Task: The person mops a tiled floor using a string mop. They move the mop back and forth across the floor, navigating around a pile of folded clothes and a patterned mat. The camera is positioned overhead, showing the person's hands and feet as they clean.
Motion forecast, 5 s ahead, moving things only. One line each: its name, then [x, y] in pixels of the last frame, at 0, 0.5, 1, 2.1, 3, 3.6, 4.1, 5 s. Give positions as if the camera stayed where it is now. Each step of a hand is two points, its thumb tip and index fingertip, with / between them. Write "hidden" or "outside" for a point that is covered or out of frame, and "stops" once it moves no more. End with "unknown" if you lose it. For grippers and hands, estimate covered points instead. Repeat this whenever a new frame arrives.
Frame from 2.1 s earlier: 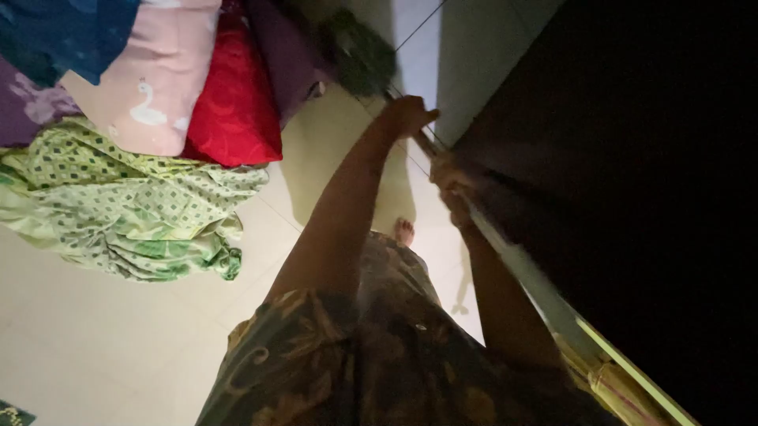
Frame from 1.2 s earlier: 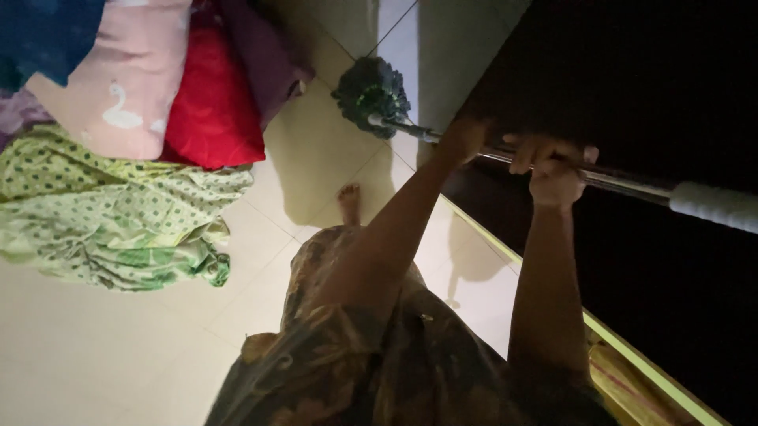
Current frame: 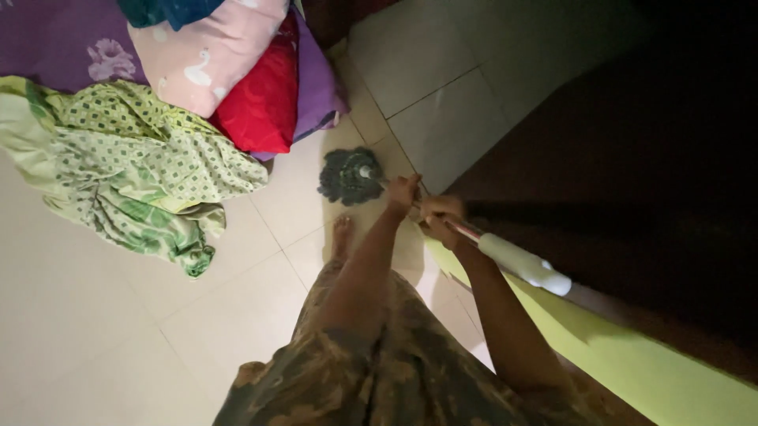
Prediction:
string mop with metal handle: [364, 174] [295, 206] [188, 234] [219, 214] [328, 246] [234, 298] [328, 233] [192, 277]
left hand: [422, 166]/[417, 189] [378, 202]/[372, 211] [281, 209]/[279, 222] [274, 213]/[274, 228] [385, 233]/[384, 254] [313, 272]/[319, 290] [398, 235]/[402, 259] [290, 240]/[294, 252]
right hand: [428, 206]/[419, 207] [381, 237]/[386, 240] [269, 255]/[272, 260] [254, 269]/[270, 271] [372, 318]/[388, 315] [325, 349]/[337, 347] [383, 323]/[399, 323] [278, 315]/[284, 319]

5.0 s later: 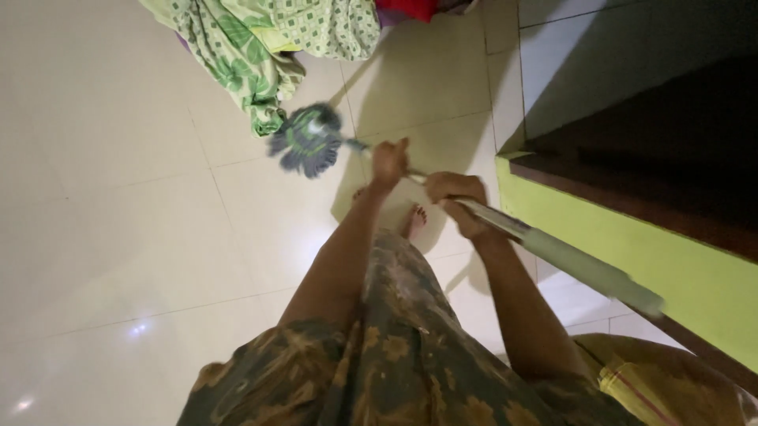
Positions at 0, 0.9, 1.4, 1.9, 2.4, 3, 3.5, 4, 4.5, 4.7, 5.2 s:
string mop with metal handle: [317, 130] [229, 161] [352, 156] [433, 166] [340, 189] [179, 186] [144, 148] [86, 105] [161, 193] [155, 199] [65, 179]
left hand: [407, 130]/[403, 145] [337, 153]/[335, 176] [450, 173]/[445, 199] [512, 196]/[492, 218] [430, 200]/[439, 179] [298, 175]/[304, 196] [297, 154]/[299, 178] [239, 127]/[248, 152] [287, 192]/[293, 211] [281, 200]/[285, 218] [206, 176]/[218, 195]
right hand: [437, 200]/[433, 206] [337, 211]/[346, 219] [458, 256]/[461, 263] [522, 285]/[526, 286] [464, 261]/[471, 265] [276, 255]/[300, 252] [204, 239]/[226, 248] [177, 211]/[190, 212] [253, 280]/[272, 286] [251, 298]/[272, 295] [141, 269]/[160, 271]

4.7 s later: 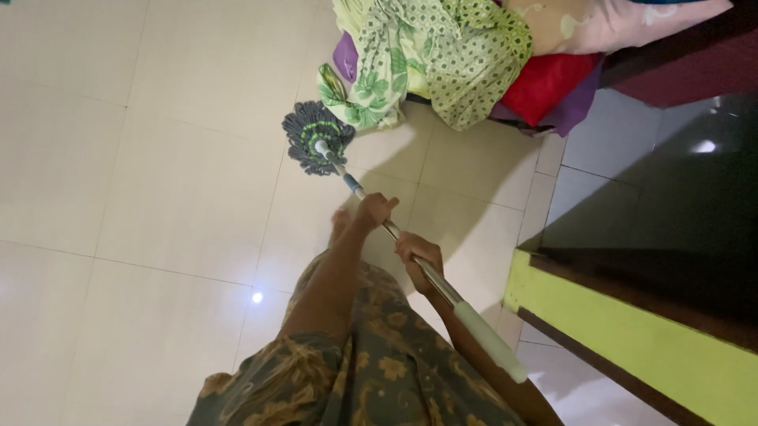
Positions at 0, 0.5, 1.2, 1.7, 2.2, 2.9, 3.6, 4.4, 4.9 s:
string mop with metal handle: [322, 147] [263, 95] [257, 16] [233, 45] [219, 65] [204, 35] [134, 17] [33, 7] [200, 60]
left hand: [399, 199]/[387, 217] [346, 152]/[339, 172] [341, 103]/[333, 124] [334, 104]/[327, 126] [317, 97]/[317, 120] [312, 86]/[303, 108] [243, 64]/[238, 93] [181, 100]/[179, 97] [279, 110]/[269, 135]
right hand: [403, 258]/[407, 267] [329, 191]/[337, 202] [289, 114]/[292, 122] [304, 98]/[308, 116] [282, 97]/[291, 115] [253, 74]/[269, 96] [139, 36]/[148, 49] [26, 24]/[58, 55] [179, 113]/[187, 129]

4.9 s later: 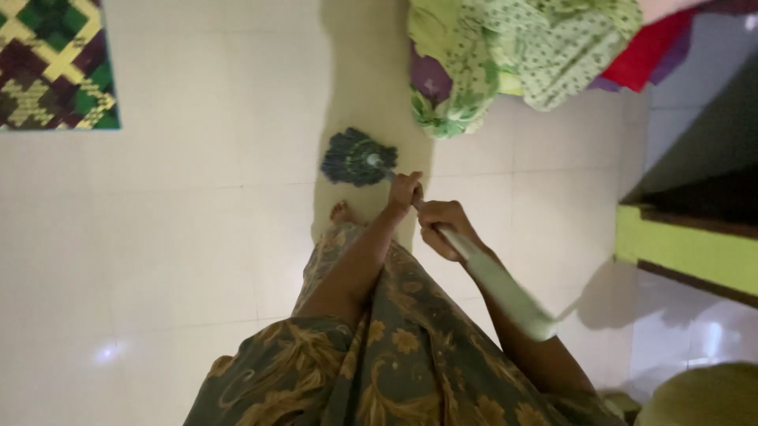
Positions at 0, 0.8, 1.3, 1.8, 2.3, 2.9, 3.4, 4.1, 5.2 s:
string mop with metal handle: [372, 160] [286, 143] [191, 117] [266, 82] [135, 113] [299, 29] [181, 55] outside outside
left hand: [424, 170]/[421, 195] [370, 166]/[362, 189] [293, 137]/[297, 160] [360, 125]/[352, 152] [248, 147]/[251, 169] [362, 91]/[355, 120] [291, 129]/[289, 127] [262, 56]/[257, 91] [273, 72]/[271, 74]
right hand: [417, 232]/[430, 243] [357, 215]/[367, 224] [258, 189]/[265, 178] [333, 160]/[331, 166] [215, 169]/[218, 178] [313, 120]/[312, 123] [250, 125]/[258, 136] [188, 83]/[181, 83] [180, 60]/[176, 63]

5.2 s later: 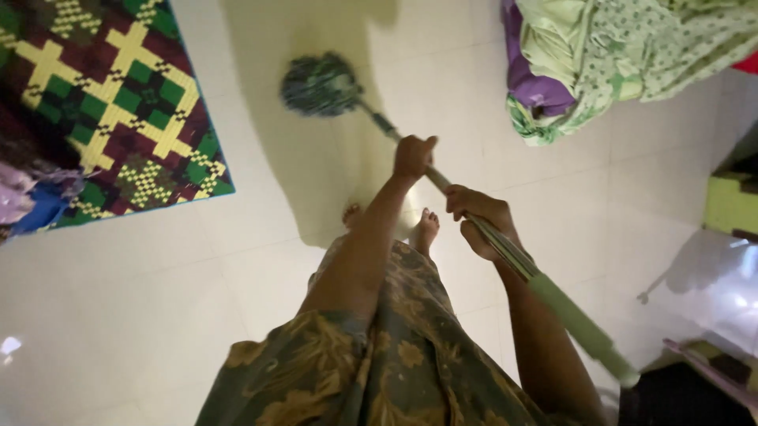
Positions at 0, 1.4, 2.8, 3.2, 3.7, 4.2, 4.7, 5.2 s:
string mop with metal handle: [339, 88] [432, 160] [454, 202] [381, 219] [261, 219] [391, 206] [304, 240] [419, 219]
left hand: [439, 149]/[433, 149] [497, 187]/[486, 215] [492, 204]/[484, 229] [443, 232]/[429, 249] [342, 214]/[343, 233] [441, 221]/[436, 249] [367, 242]/[373, 258] [480, 223]/[469, 243]
right hand: [461, 218]/[452, 219] [521, 277]/[514, 280] [514, 298]/[510, 304] [458, 335]/[456, 326] [373, 309]/[371, 308] [440, 317]/[438, 326] [395, 317]/[393, 316] [539, 319]/[531, 320]

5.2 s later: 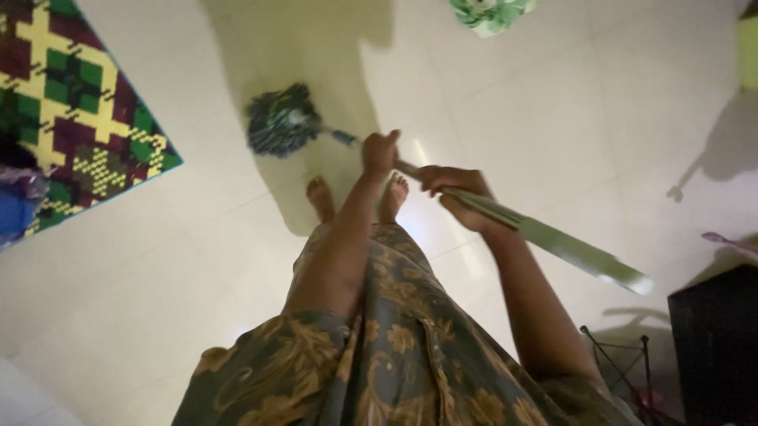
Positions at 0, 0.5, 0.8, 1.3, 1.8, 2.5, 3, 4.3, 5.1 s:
string mop with metal handle: [297, 118] [438, 52] [320, 171] [360, 135] [338, 140] [201, 142] [288, 147] [179, 194] [340, 95]
left hand: [401, 122]/[398, 149] [497, 121]/[490, 130] [406, 180]/[398, 174] [437, 127]/[448, 149] [417, 166]/[403, 195] [315, 172]/[316, 198] [372, 172]/[359, 195] [274, 166]/[286, 186] [420, 96]/[418, 121]
right hand: [435, 193]/[427, 197] [530, 182]/[519, 181] [455, 194]/[448, 199] [493, 192]/[478, 195] [410, 242]/[401, 242] [300, 263]/[290, 255] [306, 258]/[297, 259] [271, 226]/[273, 232] [446, 148]/[453, 157]

